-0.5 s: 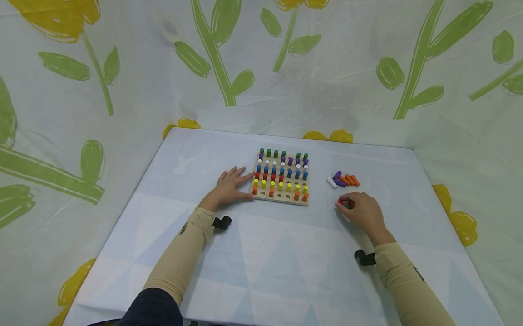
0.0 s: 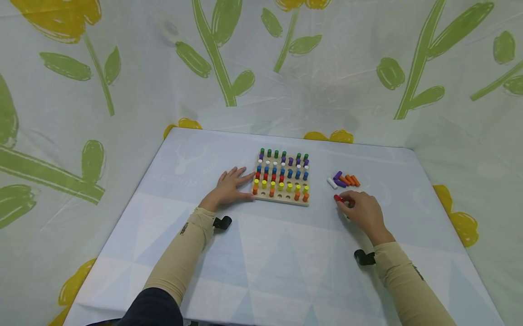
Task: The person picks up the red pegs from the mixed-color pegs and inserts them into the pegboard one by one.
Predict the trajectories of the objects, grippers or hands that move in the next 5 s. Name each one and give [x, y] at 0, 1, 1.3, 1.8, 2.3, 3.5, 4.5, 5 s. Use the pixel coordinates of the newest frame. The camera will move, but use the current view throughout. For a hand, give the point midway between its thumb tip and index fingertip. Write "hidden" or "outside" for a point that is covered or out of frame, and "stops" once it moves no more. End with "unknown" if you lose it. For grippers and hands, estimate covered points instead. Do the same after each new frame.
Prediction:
red peg: [337, 197] [337, 199] [337, 199] [336, 198] [333, 195] [326, 190] [317, 185] [313, 183]
right hand: [339, 202] [341, 199] [340, 199] [339, 197] [336, 193] [327, 186] [318, 181] [313, 178]

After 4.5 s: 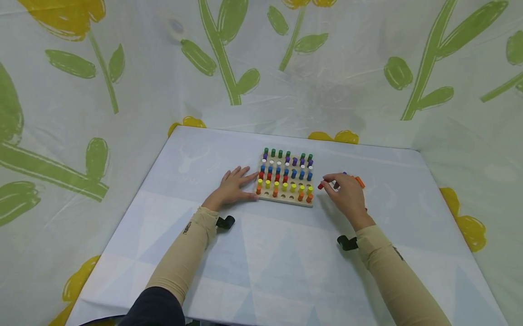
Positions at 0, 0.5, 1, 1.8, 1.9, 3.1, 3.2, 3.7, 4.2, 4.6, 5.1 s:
red peg: [321, 186] [317, 183] [311, 183] [303, 182] [302, 181] [293, 180] stops
right hand: [322, 181] [317, 179] [312, 178] [304, 177] [302, 177] [293, 179] stops

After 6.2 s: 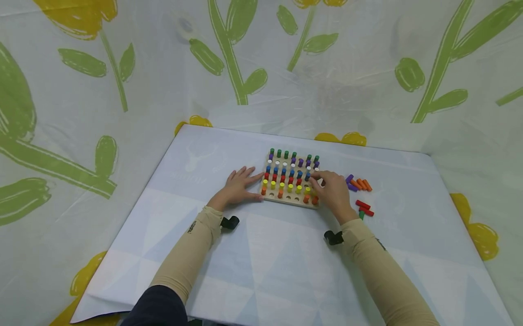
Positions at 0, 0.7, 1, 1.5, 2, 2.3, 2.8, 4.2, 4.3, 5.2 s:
right hand: [309, 179] [317, 180] [320, 181] [325, 183] [330, 186] [333, 188] [340, 188] [357, 200] stops

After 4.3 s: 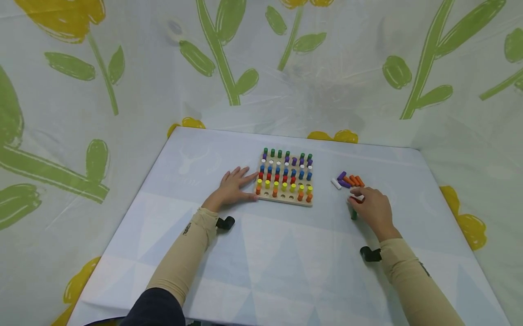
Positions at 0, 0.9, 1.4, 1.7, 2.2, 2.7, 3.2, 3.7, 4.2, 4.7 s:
red peg: [354, 199] [354, 197] [355, 193] [356, 192] [355, 191] [351, 193] [347, 192] [342, 190] [337, 187] [331, 185]
right hand: [350, 197] [349, 199] [352, 194] [352, 194] [352, 193] [351, 191] [349, 189] [344, 187] [338, 184] [333, 182]

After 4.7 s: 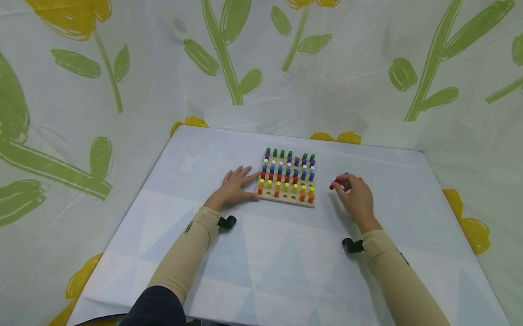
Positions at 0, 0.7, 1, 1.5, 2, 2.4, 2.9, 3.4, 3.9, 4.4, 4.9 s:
red peg: [333, 186] [325, 184] [322, 184] [315, 184] [311, 182] [307, 182] stops
right hand: [335, 183] [326, 181] [322, 180] [317, 180] [313, 179] [308, 179] [306, 180] [304, 181] [303, 181] [306, 180] [308, 179]

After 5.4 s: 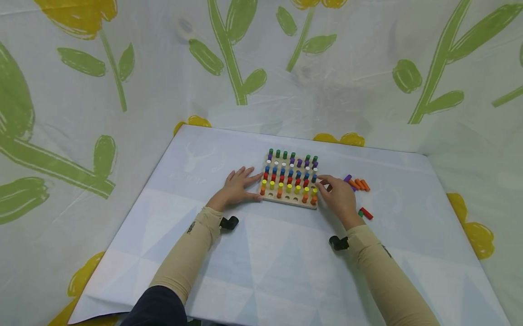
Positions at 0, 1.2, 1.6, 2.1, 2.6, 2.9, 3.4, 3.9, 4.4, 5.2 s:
red peg: [366, 214] hidden hidden hidden hidden hidden hidden [371, 210] [370, 208] [371, 200]
right hand: [316, 182] [333, 188] [340, 190] [349, 193] [356, 199] [357, 202] [362, 205] [361, 207] [361, 208] [364, 201]

